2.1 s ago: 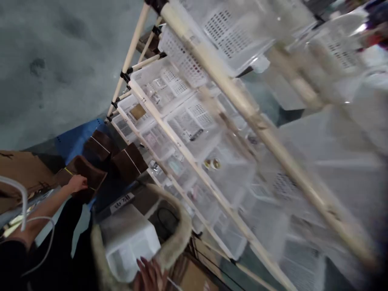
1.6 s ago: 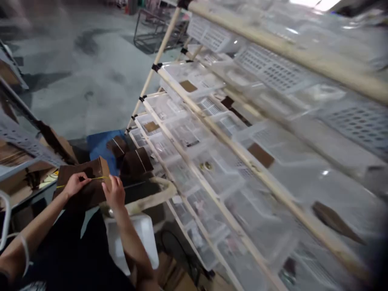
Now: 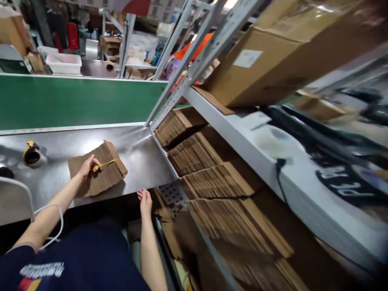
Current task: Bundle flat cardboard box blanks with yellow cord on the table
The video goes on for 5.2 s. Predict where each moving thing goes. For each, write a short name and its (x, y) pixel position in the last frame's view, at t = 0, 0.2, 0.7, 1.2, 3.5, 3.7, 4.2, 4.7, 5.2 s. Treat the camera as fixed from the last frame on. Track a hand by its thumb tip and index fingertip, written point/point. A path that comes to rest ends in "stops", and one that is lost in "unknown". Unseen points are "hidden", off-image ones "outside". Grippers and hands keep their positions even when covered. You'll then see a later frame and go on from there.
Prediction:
stack of flat cardboard blanks: (99, 170) (98, 169) (97, 172) (95, 160) (96, 171) stops
yellow cord: (104, 165) (104, 164) (97, 170) (96, 171) (99, 169) stops
left hand: (94, 155)/(98, 167) (100, 152)/(104, 165) (67, 165)/(70, 171) (59, 158)/(75, 162) (97, 169)/(96, 170) (96, 169)/(97, 170) (88, 168)/(91, 168) stops
right hand: (146, 192)/(140, 191) (130, 175)/(129, 174) (120, 159)/(120, 167) (127, 152)/(117, 159) (103, 169)/(103, 170) (100, 168)/(103, 170) (101, 168)/(104, 170) (100, 167)/(103, 169) (103, 166)/(104, 167)

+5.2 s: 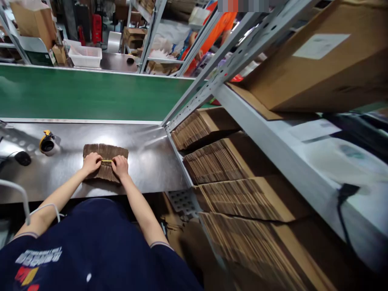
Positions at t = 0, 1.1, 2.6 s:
left hand: (100, 161)/(101, 161) (108, 162)/(110, 161) (108, 164)/(107, 161)

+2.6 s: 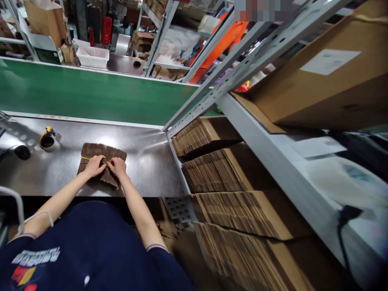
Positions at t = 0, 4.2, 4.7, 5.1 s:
stack of flat cardboard blanks: (102, 165) (105, 163) (91, 159) (93, 159)
yellow cord: (104, 162) (89, 142) stops
right hand: (107, 162)/(110, 164) (105, 168)/(128, 159) (107, 167)/(128, 157) (104, 163)/(124, 154)

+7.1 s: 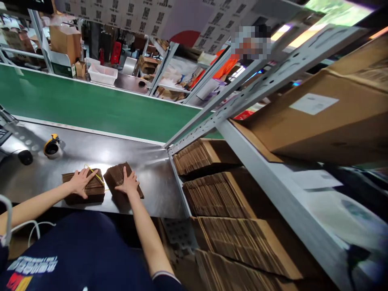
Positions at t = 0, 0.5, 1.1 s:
stack of flat cardboard blanks: (122, 184) (125, 185) (137, 179)
right hand: (115, 189)/(125, 167) (122, 187)/(135, 168) (147, 178)/(136, 174)

